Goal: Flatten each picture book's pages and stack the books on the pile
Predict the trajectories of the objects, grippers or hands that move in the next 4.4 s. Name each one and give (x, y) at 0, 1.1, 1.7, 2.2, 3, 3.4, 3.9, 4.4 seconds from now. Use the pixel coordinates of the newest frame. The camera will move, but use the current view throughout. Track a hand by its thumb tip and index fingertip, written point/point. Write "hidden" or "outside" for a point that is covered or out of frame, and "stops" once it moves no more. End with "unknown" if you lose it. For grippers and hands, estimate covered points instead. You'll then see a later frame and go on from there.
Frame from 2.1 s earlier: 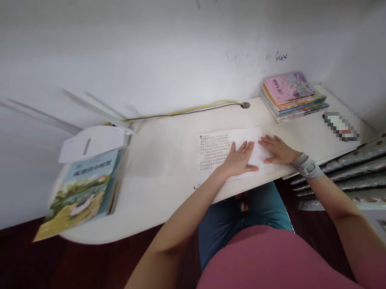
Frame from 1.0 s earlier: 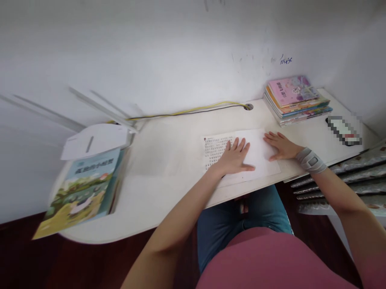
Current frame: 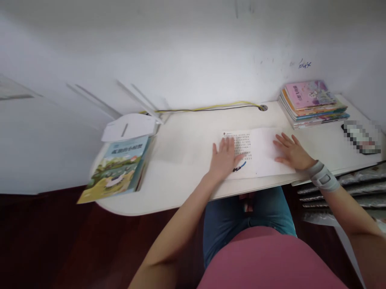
green picture book: (252, 153) (254, 155) (255, 155) (250, 154) (257, 154) (257, 155) (260, 152) (257, 152)
left hand: (245, 155)/(235, 139) (227, 163)/(222, 152) (222, 162)/(223, 153) (219, 166)/(220, 155) (221, 165)/(222, 155) (220, 166)/(221, 155) (238, 168)/(243, 155) (237, 173)/(239, 157)
right hand: (275, 159)/(271, 141) (266, 174)/(262, 156) (253, 173)/(252, 160) (230, 176)/(221, 171) (288, 166)/(287, 153) (245, 182)/(238, 162) (230, 167)/(225, 149) (217, 174)/(217, 157)

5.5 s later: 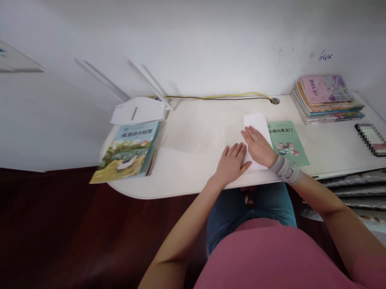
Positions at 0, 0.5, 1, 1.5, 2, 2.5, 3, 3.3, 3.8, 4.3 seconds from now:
left hand: (250, 162)/(245, 147) (251, 161)/(244, 145) (252, 162)/(242, 144) (252, 163)/(243, 145) (252, 165)/(245, 148) (254, 166)/(249, 146) (276, 173)/(271, 152) (272, 173)/(268, 153) (271, 173)/(274, 158) (260, 172)/(267, 159)
right hand: (248, 142)/(241, 130) (253, 135)/(254, 121) (251, 138)/(253, 127) (249, 137)/(253, 127) (250, 133)/(250, 125) (256, 129)/(256, 116) (259, 136)/(259, 122) (257, 137)/(257, 124) (256, 140)/(254, 125) (254, 145)/(251, 128)

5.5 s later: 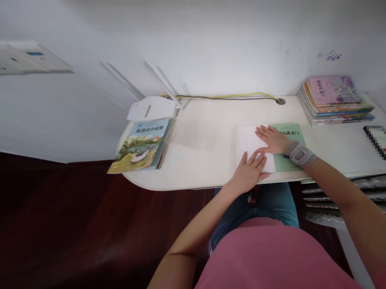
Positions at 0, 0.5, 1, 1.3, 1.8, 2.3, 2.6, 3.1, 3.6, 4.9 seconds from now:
green picture book: (272, 149) (272, 148) (266, 148) (267, 157) (267, 156) (268, 154) (268, 155) (265, 155) (266, 153) (265, 156)
left hand: (266, 172)/(265, 157) (229, 158)/(227, 146) (262, 155)/(255, 131) (263, 155)/(258, 135) (242, 137)/(236, 125) (279, 154)/(268, 140) (265, 148)/(262, 137) (247, 143)/(242, 138) (251, 140)/(247, 127) (246, 139)/(244, 135)
right hand: (257, 150)/(254, 133) (252, 176)/(258, 153) (277, 156)/(275, 149) (289, 140)/(288, 131) (284, 132)/(278, 129) (280, 133)/(277, 125) (267, 147)/(268, 135) (269, 145)/(269, 135) (273, 139)/(271, 133) (284, 136)/(288, 135)

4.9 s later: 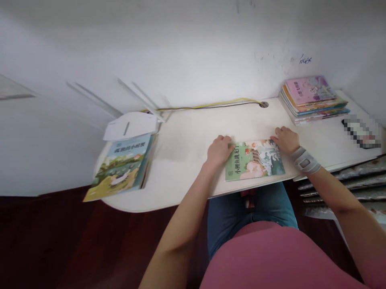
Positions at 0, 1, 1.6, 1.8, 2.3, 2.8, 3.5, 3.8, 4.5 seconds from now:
green picture book: (254, 160) (255, 170) (271, 155) (287, 126) (299, 105) (308, 87) stops
clear plastic book cover: (180, 142) (180, 142) (180, 142) (180, 142) (180, 142) (180, 142) (178, 147) (232, 134) (242, 157)
left hand: (233, 146)/(231, 142) (227, 185)/(227, 203) (246, 153)/(242, 149) (260, 126)/(257, 124) unknown
right hand: (270, 138)/(274, 136) (258, 164)/(255, 151) (294, 146)/(290, 135) (322, 136)/(316, 129) (299, 147)/(295, 147) (301, 149)/(298, 148) (243, 162)/(240, 153) (243, 155)/(252, 134) (270, 176)/(267, 159)

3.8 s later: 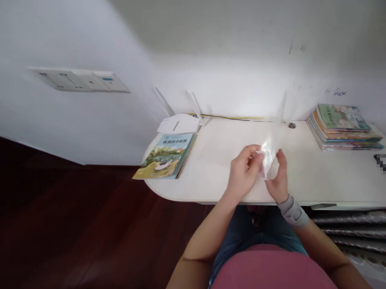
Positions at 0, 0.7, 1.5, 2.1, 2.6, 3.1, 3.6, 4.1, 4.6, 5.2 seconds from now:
light blue picture book: (165, 156) (165, 156) (166, 162) (236, 149) (251, 165) (250, 166) (252, 163) (263, 163) (258, 166) (261, 166)
clear plastic book cover: (270, 147) (268, 170) (275, 167) (275, 167) (275, 167) (275, 167) (275, 167) (298, 163) (301, 165) (302, 164)
left hand: (258, 154)/(260, 150) (236, 177)/(235, 170) (182, 167)/(173, 165) (214, 151)/(215, 147) (235, 165)/(236, 160) (238, 173)/(231, 167) (239, 170)/(235, 161) (281, 178)/(291, 164) (290, 180)/(293, 172) (295, 187)/(296, 178)
right hand: (273, 168)/(286, 150) (292, 195)/(290, 177) (297, 190)/(295, 175) (297, 183)/(297, 172) (296, 183)/(297, 172) (262, 192)/(265, 173) (262, 189)/(263, 175) (292, 178)/(290, 167) (297, 177)/(295, 167) (298, 176)/(295, 168)

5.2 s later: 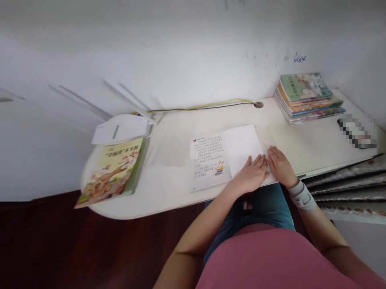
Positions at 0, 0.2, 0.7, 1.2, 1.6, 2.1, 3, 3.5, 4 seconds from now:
clear plastic book cover: (270, 146) (270, 146) (270, 145) (271, 149) (271, 149) (273, 149) (274, 152) stops
left hand: (265, 171)/(267, 161) (258, 163)/(256, 151) (262, 170)/(256, 155) (257, 144)/(253, 133) (256, 148)/(254, 138) (256, 148)/(255, 135) (257, 151)/(258, 138) (262, 170)/(257, 146) (254, 173)/(251, 146)
right hand: (268, 159)/(266, 150) (267, 160)/(265, 152) (265, 160)/(266, 149) (258, 149)/(258, 141) (258, 148)/(259, 139) (257, 141)/(256, 141) (260, 143)/(257, 138) (265, 167)/(265, 143) (264, 163)/(261, 144)

